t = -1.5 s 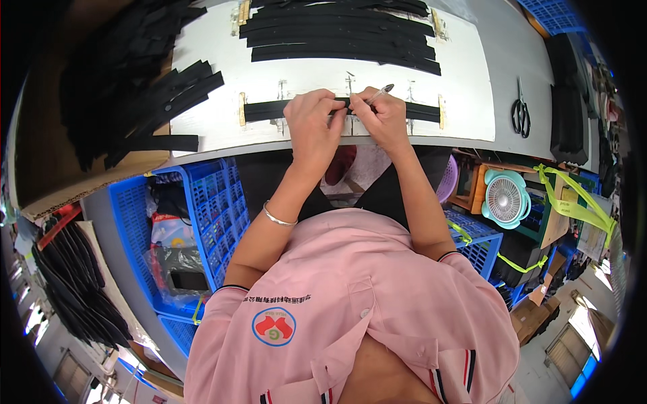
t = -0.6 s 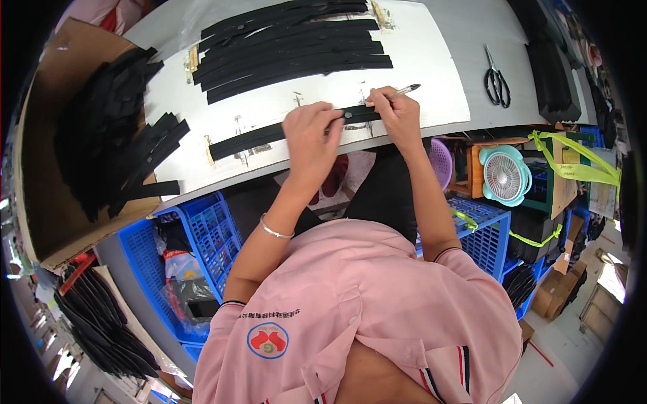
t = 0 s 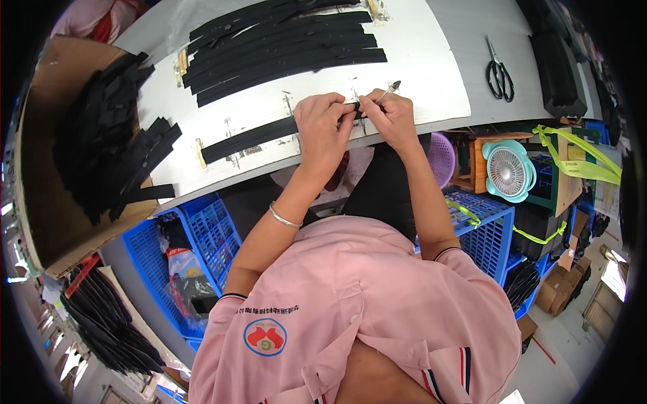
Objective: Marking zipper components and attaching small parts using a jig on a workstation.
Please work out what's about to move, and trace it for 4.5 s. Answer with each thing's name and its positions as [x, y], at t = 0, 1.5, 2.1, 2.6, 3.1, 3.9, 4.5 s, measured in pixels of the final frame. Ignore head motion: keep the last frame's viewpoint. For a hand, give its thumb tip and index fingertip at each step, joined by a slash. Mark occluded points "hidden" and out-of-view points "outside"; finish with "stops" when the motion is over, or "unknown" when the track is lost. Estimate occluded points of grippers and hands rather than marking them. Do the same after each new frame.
clear marking pen with black grip: [382, 96] [410, 102] [389, 148] [398, 145] [260, 108] [254, 123] [327, 93]
black zipper strip: [299, 122] [287, 73] stops
black zipper strip: hidden [177, 156] [290, 122] [288, 123] [283, 126] stops
left hand: [350, 115]/[349, 109] [240, 120]/[237, 119] [317, 148]/[306, 122] [259, 161]/[232, 142] stops
right hand: [361, 99]/[363, 105] [387, 85]/[379, 83] [378, 127]/[378, 101] [385, 115]/[380, 97] [240, 120]/[240, 119] [240, 135]/[245, 134] [296, 102]/[295, 104]

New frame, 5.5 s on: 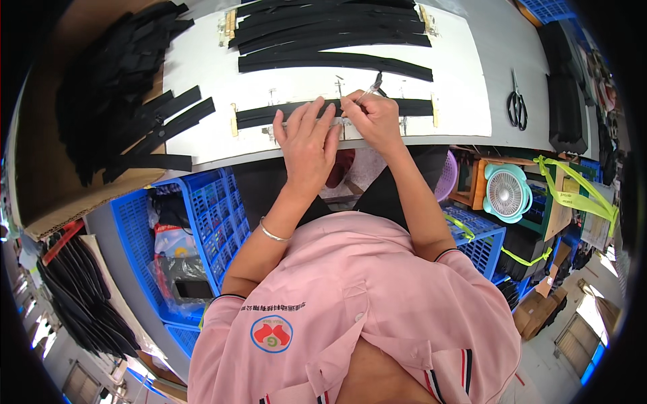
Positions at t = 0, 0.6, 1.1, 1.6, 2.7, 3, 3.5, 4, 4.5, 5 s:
clear marking pen with black grip: [366, 94] [438, 100] [419, 98] [424, 103] [564, 293] [577, 278] [496, 183] [427, 142] [430, 139] [431, 138]
black zipper strip: [336, 108] [332, 109] [331, 109] [331, 109] [341, 57] stops
black zipper strip: [162, 135] [162, 135] [162, 135] [162, 135] [154, 135] [235, 134] [325, 84] [345, 100] [338, 111] [329, 110]
left hand: [336, 128]/[332, 110] [332, 130]/[328, 111] [393, 114]/[395, 104] [392, 112]/[394, 105] [193, 107]/[187, 102] [303, 122]/[301, 111] [387, 98]/[386, 86] [336, 118]/[326, 87] [291, 144]/[266, 114] [293, 142]/[266, 113]
right hand: [343, 101]/[344, 105] [417, 92]/[410, 96] [404, 94]/[401, 95] [405, 100]/[402, 103] [533, 349]/[580, 323] [560, 339]/[587, 299] [466, 169]/[473, 157] [413, 133]/[426, 116] [422, 128]/[431, 114] [404, 109]/[402, 88]

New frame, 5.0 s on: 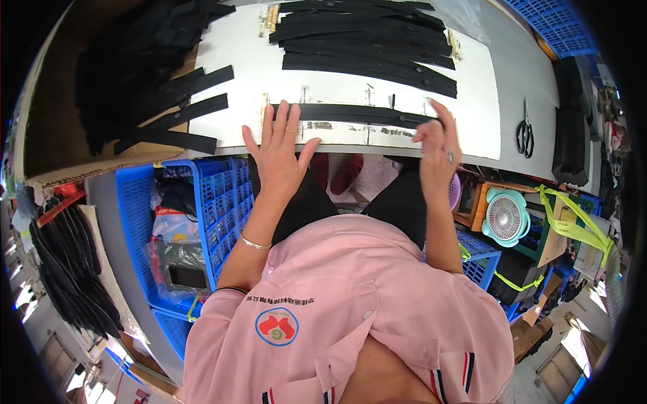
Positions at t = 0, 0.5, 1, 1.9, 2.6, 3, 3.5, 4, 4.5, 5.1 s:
clear marking pen with black grip: [449, 154] [348, 94] [344, 96] [342, 99] [336, 109] [410, 108] [401, 110] [401, 113] [393, 117] [452, 122]
right hand: [428, 123]/[428, 104] [321, 92]/[315, 90] [314, 102]/[317, 97] [315, 104]/[317, 100] [315, 117]/[317, 114] [377, 103]/[378, 103] [377, 107]/[379, 107] [377, 108]/[379, 108] [377, 117]/[379, 122] [433, 114]/[433, 115]

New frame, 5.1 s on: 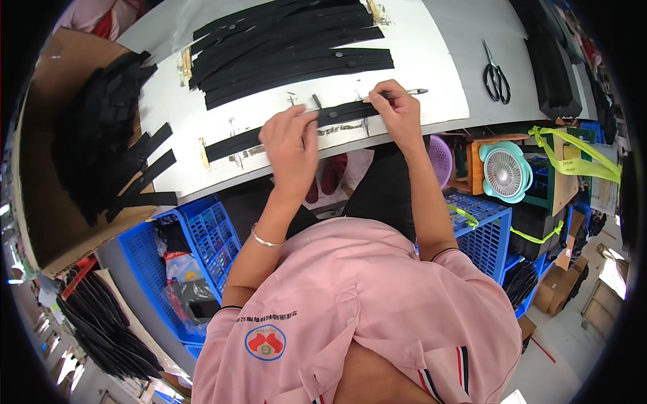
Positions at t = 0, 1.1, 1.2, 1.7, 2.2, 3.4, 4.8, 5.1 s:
clear marking pen with black grip: [396, 95] [385, 97] [387, 96] [416, 157] [413, 235] [357, 262] [362, 246] [359, 246]
left hand: [316, 123]/[315, 117] [353, 112]/[352, 106] [352, 112]/[352, 105] [384, 164]/[385, 146] [383, 238]/[391, 221] [350, 254]/[359, 223] [366, 234]/[369, 216] [363, 231]/[367, 213]
right hand: [371, 95]/[373, 95] [365, 104]/[367, 105] [366, 103]/[367, 103] [393, 161]/[399, 145] [403, 235]/[403, 223] [392, 234]/[388, 222] [385, 235]/[377, 236] [380, 232]/[373, 233]

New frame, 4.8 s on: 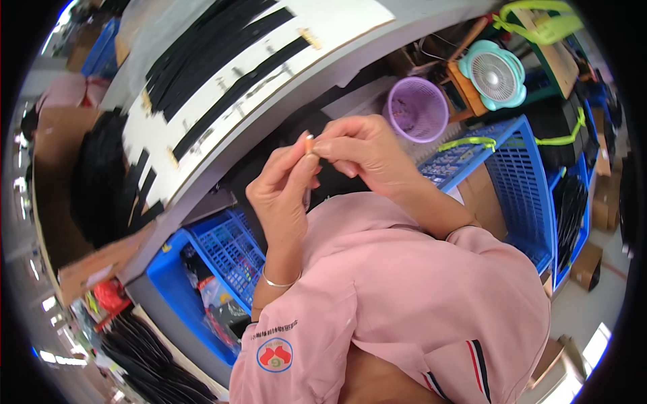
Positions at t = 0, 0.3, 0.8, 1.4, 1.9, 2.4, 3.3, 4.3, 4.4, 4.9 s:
clear marking pen with black grip: [307, 170] [308, 172] [316, 170] [332, 139] [287, 98] [280, 105] [288, 105] [260, 132] [258, 136] [267, 135]
left hand: [311, 157]/[303, 135] [309, 156]/[303, 135] [315, 155]/[309, 136] [336, 124]/[334, 108] [287, 82]/[286, 76] [278, 98]/[278, 92] [285, 94]/[288, 90] [247, 125]/[249, 105] [245, 129]/[244, 109] [255, 125]/[252, 108]
right hand: [322, 143]/[317, 151] [319, 144]/[315, 151] [326, 148]/[325, 153] [344, 117]/[342, 120] [422, 70]/[422, 67] [418, 75]/[424, 75] [432, 70]/[433, 69] [281, 125]/[265, 109] [274, 130]/[257, 112] [280, 128]/[264, 114]

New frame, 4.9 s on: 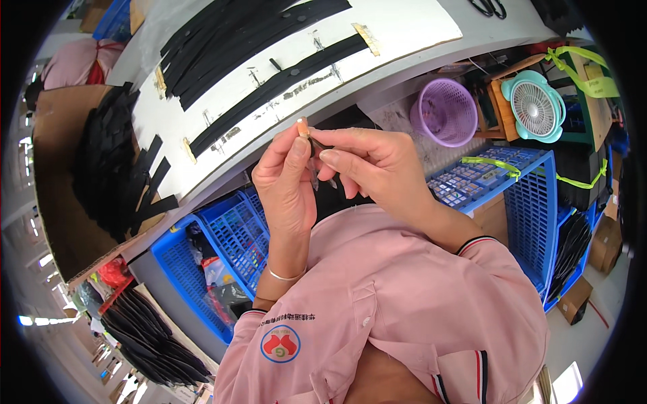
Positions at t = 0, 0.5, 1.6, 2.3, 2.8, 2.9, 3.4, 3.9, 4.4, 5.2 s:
clear marking pen with black grip: [310, 157] [315, 157] [312, 159] [315, 154] [318, 154] [319, 155] [324, 158] [329, 154] [331, 155] [354, 178]
small wooden-handled blade tool: [326, 151] [333, 155] [338, 169] [343, 171] [359, 161] [360, 158] [361, 150] [371, 149] [374, 145] [476, 102]
left hand: [298, 143]/[295, 119] [302, 144]/[296, 121] [297, 143]/[293, 122] [305, 137]/[305, 117] [306, 141]/[304, 121] [305, 142]/[302, 121] [316, 146]/[312, 127] [315, 140]/[319, 119] [326, 143]/[323, 120] [353, 154]/[360, 135]
right hand: [329, 157]/[311, 134] [327, 152]/[314, 141] [327, 154]/[309, 138] [330, 142]/[316, 135] [330, 140]/[319, 130] [329, 137]/[322, 135] [332, 139]/[334, 142] [343, 133]/[340, 137] [342, 134]/[340, 139] [471, 67]/[467, 67]

